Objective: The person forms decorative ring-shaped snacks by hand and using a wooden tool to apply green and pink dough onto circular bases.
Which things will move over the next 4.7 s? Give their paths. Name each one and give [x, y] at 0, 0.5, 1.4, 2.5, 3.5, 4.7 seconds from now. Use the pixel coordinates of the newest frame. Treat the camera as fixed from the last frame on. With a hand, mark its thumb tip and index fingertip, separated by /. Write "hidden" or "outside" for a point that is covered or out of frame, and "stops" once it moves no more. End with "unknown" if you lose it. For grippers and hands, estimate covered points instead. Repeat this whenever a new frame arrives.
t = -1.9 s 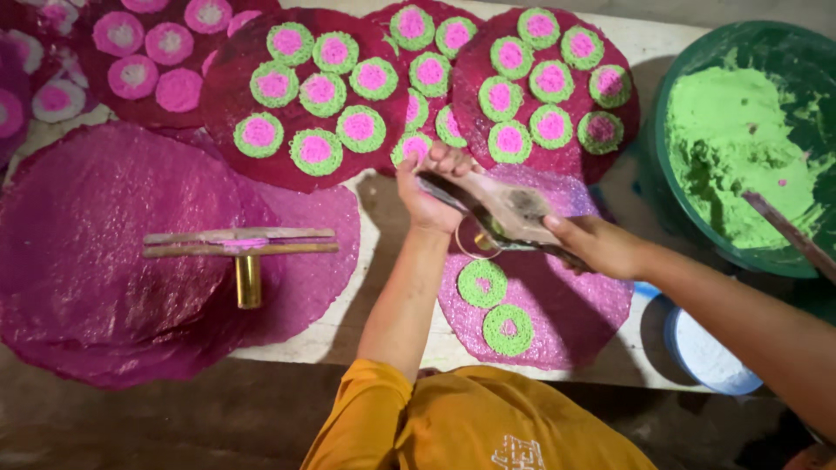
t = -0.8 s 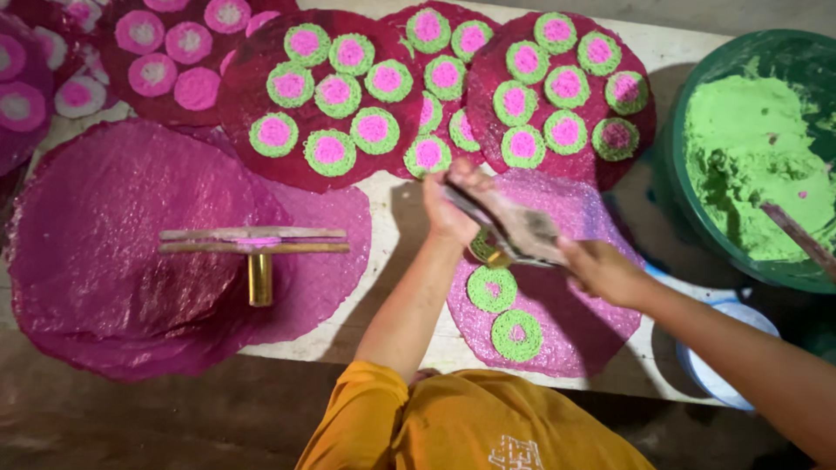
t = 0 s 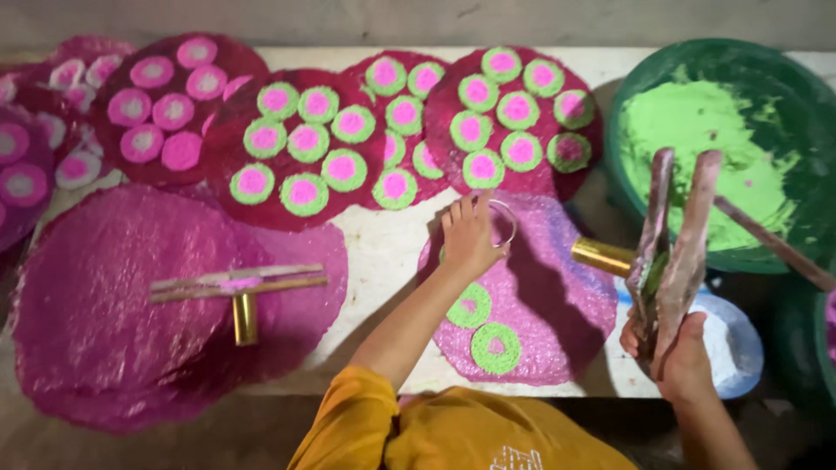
wooden dough press with brass nozzle (green dough): [664, 264] [534, 390] [478, 352] [465, 239] [444, 274] [394, 251]
thin white ring mold: [491, 223] [501, 242] stops
wooden dough spatula: [771, 240] [771, 240] [771, 240] [616, 270] [571, 290] [554, 241]
left hand: [506, 252]/[484, 192] [526, 412]/[535, 368] [462, 373]/[504, 360] [478, 279]/[472, 256] [450, 297]/[446, 271] [412, 251]/[385, 205]
right hand: [712, 316]/[634, 315] outside/[615, 390] [746, 397]/[775, 380] [648, 306]/[622, 272] [535, 336]/[499, 306] [527, 274]/[527, 265]

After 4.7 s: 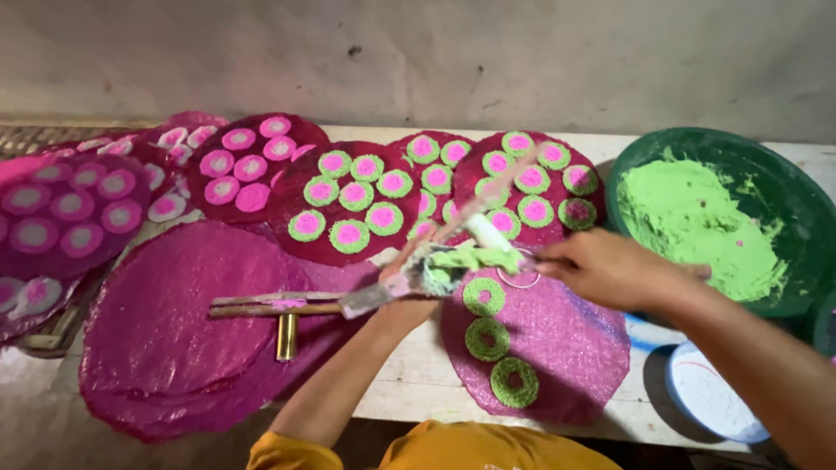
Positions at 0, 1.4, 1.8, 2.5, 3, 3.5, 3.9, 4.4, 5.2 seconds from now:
wooden dough press with brass nozzle (green dough): [431, 268] [406, 270] [430, 258] [443, 275] [449, 249] [553, 350] [491, 397] [624, 407] [673, 395]
thin white ring mold: [519, 269] [519, 269] [519, 269] [519, 269] [519, 269] [519, 269] [519, 269] [519, 269] [454, 320]
round light pink plastic mat: [538, 339] [538, 339] [538, 339] [538, 339] [538, 339] [538, 339] [538, 339] [529, 340] [512, 341]
wooden dough spatula: [568, 265] [544, 291] [523, 302] [609, 248] [674, 239] [730, 258] stops
left hand: [446, 268]/[428, 228] [427, 272]/[419, 252] [444, 265]/[427, 223] [437, 314]/[446, 289] [457, 284]/[460, 270] [520, 387]/[529, 355] [496, 428]/[512, 402] [470, 279]/[469, 266] [427, 371]/[416, 358]
right hand: [545, 280]/[546, 279] [533, 306]/[519, 277] [513, 319]/[504, 295] [617, 257]/[601, 230] [668, 260]/[677, 225] [631, 340]/[656, 253] [521, 425]/[531, 369] outside/[589, 420] outside/[620, 429]

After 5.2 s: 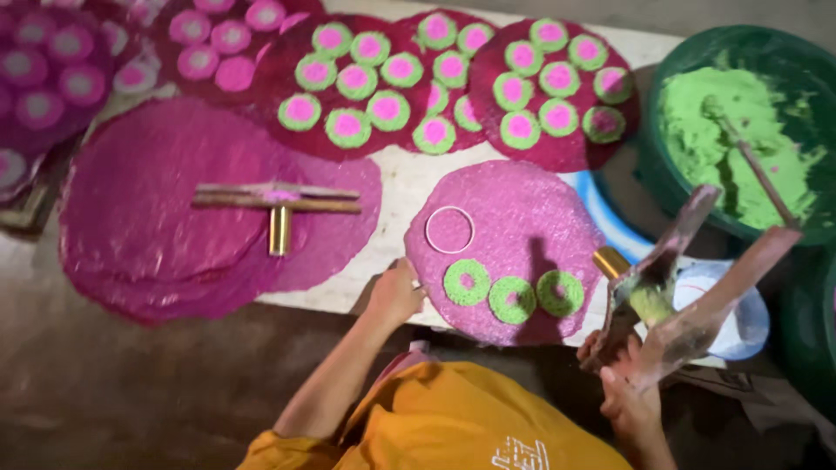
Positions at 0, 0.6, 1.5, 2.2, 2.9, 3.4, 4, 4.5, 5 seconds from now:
wooden dough press with brass nozzle (green dough): [666, 307] [550, 252] [454, 207] [447, 196] [504, 232] [600, 228] [512, 207] [465, 179] [471, 167]
thin white ring mold: [449, 230] [443, 245] [432, 241] [432, 241] [432, 241] [453, 225] [464, 200] stops
left hand: [420, 279]/[409, 266] [432, 265]/[430, 228] [358, 161]/[379, 156] [365, 152]/[386, 152] [431, 197]/[440, 177] [449, 256]/[455, 179] [433, 120]/[479, 120] [392, 132]/[408, 138] [407, 116]/[418, 125]
right hand: [606, 378]/[607, 336] [547, 332]/[535, 282] [508, 211]/[510, 259] [485, 211]/[499, 243] [555, 242]/[548, 281] [651, 267]/[587, 260] [566, 220]/[539, 254] [501, 183]/[519, 230] [505, 179]/[517, 204]

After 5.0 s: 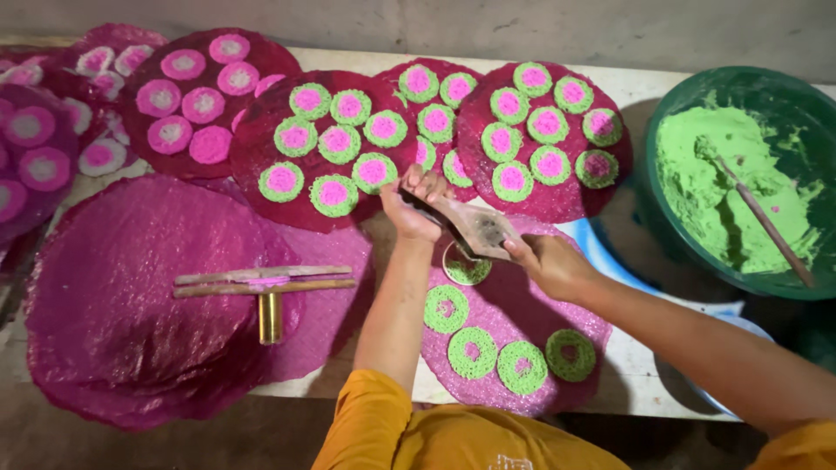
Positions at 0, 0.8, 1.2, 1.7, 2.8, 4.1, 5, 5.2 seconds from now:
wooden dough press with brass nozzle (green dough): [470, 228] [642, 263] [694, 308] [688, 324] [666, 391] [537, 309] [537, 304] [535, 285]
thin white ring mold: [466, 261] [470, 260] [466, 260] hidden [505, 236] stops
wooden dough spatula: [764, 222] [764, 222] [764, 222] [764, 222] [764, 222] [738, 208] [704, 210] [731, 231]
left hand: [399, 177]/[412, 186] [484, 284]/[459, 220] [482, 294]/[460, 221] [556, 309]/[556, 225] [564, 422]/[576, 379] [560, 345]/[552, 329] [559, 323]/[555, 316] [559, 308]/[554, 305]
right hand: [508, 243]/[520, 262] [688, 305]/[623, 318] [733, 366]/[651, 358] [686, 387]/[647, 383] outside [780, 222]/[749, 199] [739, 230]/[716, 207] [763, 250]/[733, 230]

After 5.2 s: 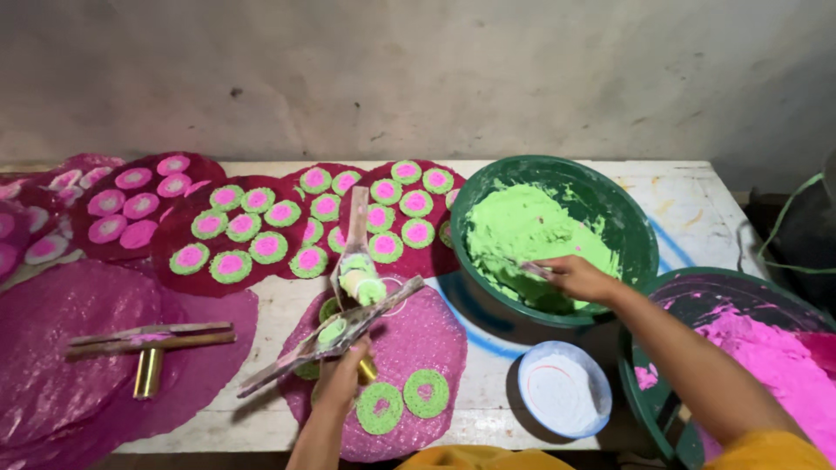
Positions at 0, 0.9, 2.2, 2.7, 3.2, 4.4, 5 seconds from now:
wooden dough press with brass nozzle (green dough): [346, 320] [464, 207] [473, 196] [419, 276] [283, 288] [280, 324] [245, 307]
wooden dough spatula: [546, 272] [603, 283] [570, 258] [540, 280] [435, 291] [358, 313] [376, 296]
left hand: [367, 339]/[369, 338] [468, 230]/[468, 228] [480, 217]/[479, 214] [440, 280]/[440, 270] [300, 297]/[301, 295] [285, 325]/[293, 298] [256, 317]/[263, 297]
right hand: [552, 281]/[529, 267] [608, 290]/[602, 275] [579, 269]/[560, 251] [544, 278]/[528, 277] [413, 309]/[400, 287] [305, 336]/[296, 321] [341, 313]/[341, 307]

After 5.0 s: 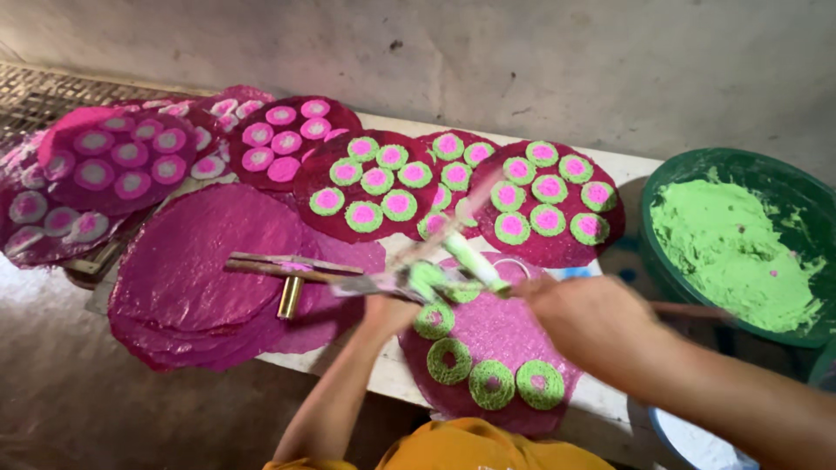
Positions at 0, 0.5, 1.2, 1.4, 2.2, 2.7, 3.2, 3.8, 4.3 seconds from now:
wooden dough press with brass nozzle (green dough): [418, 277] [406, 265] [429, 232] [429, 240] [455, 390] [465, 360] [658, 443] [645, 424] [654, 403]
round light pink plastic mat: [491, 345] [491, 345] [491, 345] [491, 345] [491, 345] [491, 345] [491, 353] [482, 351] [469, 358]
wooden dough spatula: [581, 298] [518, 309] [499, 303] [720, 254] [785, 293] stops
left hand: [430, 289]/[434, 270] [432, 262]/[419, 247] [449, 240]/[433, 212] [445, 267]/[437, 248] [467, 407]/[465, 382] [462, 388]/[476, 369] [461, 255]/[466, 249] [437, 267]/[443, 256] [455, 334]/[466, 328]
right hand: [550, 309]/[544, 301] [523, 317]/[510, 309] [519, 318]/[505, 295] [716, 273]/[709, 238] outside/[523, 407] [478, 412]/[506, 322] outside/[612, 455] outside/[602, 453] [596, 453]/[615, 429]

